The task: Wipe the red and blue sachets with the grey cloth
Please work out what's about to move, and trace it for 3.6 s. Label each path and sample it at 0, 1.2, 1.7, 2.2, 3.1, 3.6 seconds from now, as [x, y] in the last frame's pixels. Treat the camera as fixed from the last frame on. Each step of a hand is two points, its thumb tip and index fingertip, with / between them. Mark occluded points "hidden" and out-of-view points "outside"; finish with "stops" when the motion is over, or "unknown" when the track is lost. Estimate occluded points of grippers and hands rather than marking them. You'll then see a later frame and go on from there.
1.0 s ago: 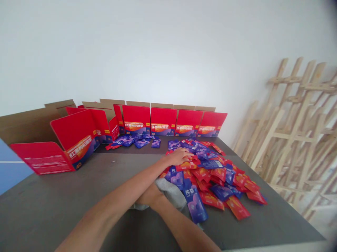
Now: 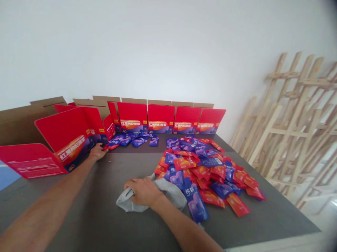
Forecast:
grey cloth: [151, 197] [151, 194] [150, 195] [156, 188] [151, 193] [151, 192]
red sachet: [111, 150] [140, 168] [145, 170] [141, 174] [133, 166] [137, 162]
right hand: [129, 197]/[126, 191] [137, 186]/[131, 181] [137, 190]/[130, 186] [149, 170]/[144, 165] [141, 182]/[136, 177] [140, 182]/[134, 177]

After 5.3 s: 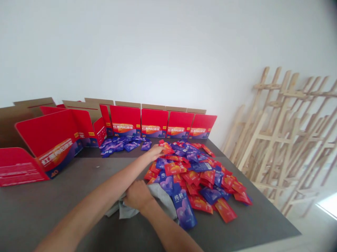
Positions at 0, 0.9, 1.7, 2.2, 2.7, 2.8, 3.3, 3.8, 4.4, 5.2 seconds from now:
grey cloth: [145, 202] [139, 203] [138, 201] [146, 192] [140, 200] [142, 196] [140, 200] [140, 200] [145, 195] [142, 200]
blue sachet: [131, 146] [132, 146] [127, 155] [122, 191] [118, 175] [121, 179] [118, 176] [112, 174] [119, 190] [125, 171]
left hand: [167, 149]/[166, 147] [135, 150]/[135, 145] [125, 154]/[130, 153] [125, 183]/[130, 190] [115, 176]/[127, 176] [119, 180]/[132, 175] [119, 177]/[126, 167] [119, 174]/[122, 169] [127, 181]/[136, 178] [125, 168]/[133, 167]
right hand: [124, 197]/[126, 191] [124, 196]/[124, 190] [128, 191]/[124, 183] [143, 174]/[139, 169] [129, 188]/[123, 185] [137, 180]/[131, 177] [127, 191]/[120, 189] [127, 189]/[122, 187] [143, 174]/[138, 171] [127, 193]/[123, 188]

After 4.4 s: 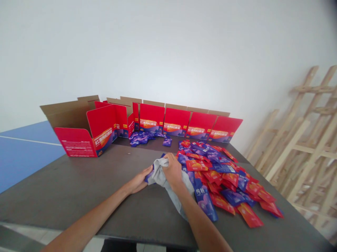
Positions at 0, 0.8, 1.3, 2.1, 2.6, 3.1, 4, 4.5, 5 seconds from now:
grey cloth: [168, 182] [165, 187] [169, 189] [162, 188] [162, 188] [163, 187] [169, 182] [172, 181] [166, 187]
blue sachet: [154, 169] [155, 157] [192, 145] hidden hidden hidden hidden hidden hidden
blue sachet: [167, 142] [167, 142] [167, 142] [167, 142] [166, 141] [164, 142] [160, 159] [157, 163] [157, 158]
left hand: [155, 167]/[161, 166] [152, 156]/[158, 157] [194, 147]/[193, 148] [170, 148]/[170, 144] [165, 147]/[164, 141] [164, 145]/[162, 140] [152, 165]/[158, 165] [152, 165]/[159, 164] [150, 162]/[153, 164]
right hand: [167, 164]/[163, 161] [153, 177]/[150, 172] [149, 181]/[146, 176] [148, 183]/[146, 174] [148, 182]/[146, 175] [149, 181]/[148, 175] [166, 166]/[162, 161] [171, 163]/[167, 158] [156, 175]/[151, 171]

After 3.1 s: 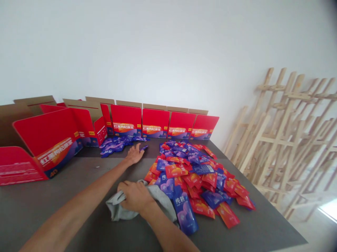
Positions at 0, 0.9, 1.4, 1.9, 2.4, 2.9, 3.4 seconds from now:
grey cloth: [140, 204] [146, 196] [149, 195] [143, 203] [138, 202] [150, 192] [146, 196]
blue sachet: [143, 148] [133, 172] [130, 177] [130, 171] [119, 167] [129, 191] [132, 169]
left hand: [143, 151]/[141, 145] [125, 180]/[132, 179] [124, 181]/[133, 178] [122, 177]/[127, 179] [125, 172]/[125, 164] [133, 181]/[139, 171] [128, 174]/[136, 171]
right hand: [122, 200]/[120, 192] [143, 178]/[138, 173] [148, 174]/[143, 169] [131, 190]/[125, 187] [126, 189]/[126, 182] [148, 172]/[144, 166] [138, 181]/[131, 174]

